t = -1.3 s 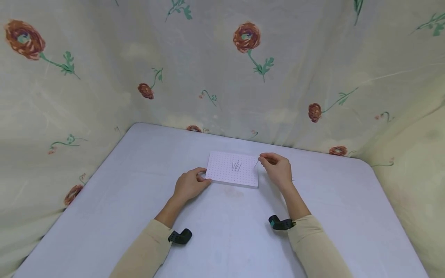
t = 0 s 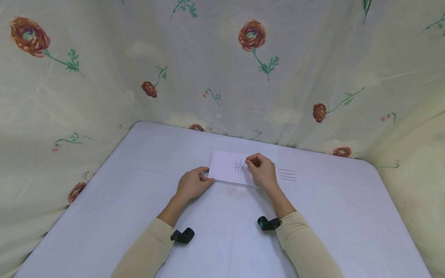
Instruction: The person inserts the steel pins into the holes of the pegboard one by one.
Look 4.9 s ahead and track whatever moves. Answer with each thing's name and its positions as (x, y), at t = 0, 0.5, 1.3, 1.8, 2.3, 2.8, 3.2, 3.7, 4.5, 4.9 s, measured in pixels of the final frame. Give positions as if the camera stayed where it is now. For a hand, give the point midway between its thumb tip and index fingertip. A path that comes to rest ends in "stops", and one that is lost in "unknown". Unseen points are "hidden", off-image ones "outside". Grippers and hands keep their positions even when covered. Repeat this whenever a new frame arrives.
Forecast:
right hand: (250, 159) (249, 161) (248, 163) (257, 161) (268, 162) (283, 166) (294, 170) (305, 177) (302, 180) (299, 180)

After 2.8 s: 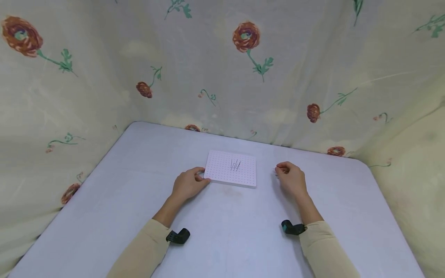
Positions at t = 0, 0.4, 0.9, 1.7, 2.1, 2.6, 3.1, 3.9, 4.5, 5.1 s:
thin steel pin: (284, 179) (284, 179) (284, 179) (284, 179) (284, 179) (284, 179) (284, 178) (285, 174) (287, 164) (277, 169)
right hand: (278, 165) (289, 169) (300, 177) (297, 180) (294, 179) (292, 179) (292, 179) (293, 179) (292, 169) (285, 168)

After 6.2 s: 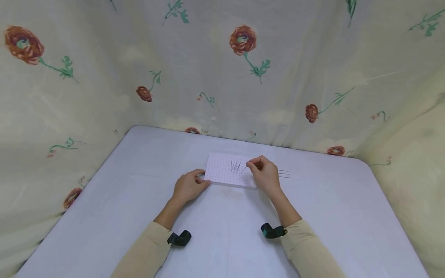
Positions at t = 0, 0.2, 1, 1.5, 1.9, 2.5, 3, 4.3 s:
thin steel pin: (244, 169) (239, 169) (233, 169) (232, 171) (231, 171) (231, 171) hidden hidden
right hand: (252, 162) (247, 163) (240, 164) (239, 165) (237, 167) (238, 170) (248, 170) (287, 172)

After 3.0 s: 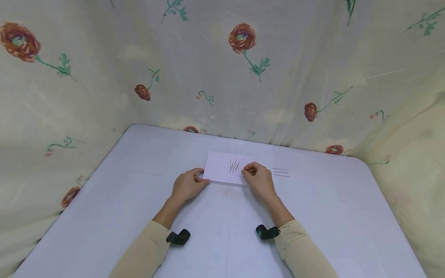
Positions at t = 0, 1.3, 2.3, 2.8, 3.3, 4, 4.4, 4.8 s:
right hand: (247, 169) (286, 171) (299, 179) (298, 178) (296, 177) (290, 175) stops

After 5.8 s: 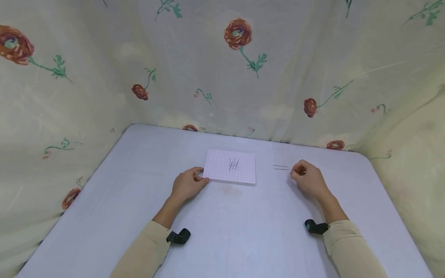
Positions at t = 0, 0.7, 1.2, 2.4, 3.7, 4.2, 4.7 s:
thin steel pin: (286, 171) (287, 168) (285, 171) (248, 165) (234, 166) (233, 168) hidden
right hand: (293, 170) (292, 166) (290, 160) (253, 157) (241, 161) (239, 164) (249, 163)

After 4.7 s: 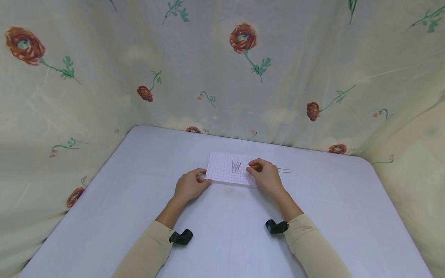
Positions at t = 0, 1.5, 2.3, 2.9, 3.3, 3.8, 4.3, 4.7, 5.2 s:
right hand: (252, 166) (296, 171) (295, 173) (292, 172) (290, 172) (290, 174) (290, 175) (293, 173) (292, 171)

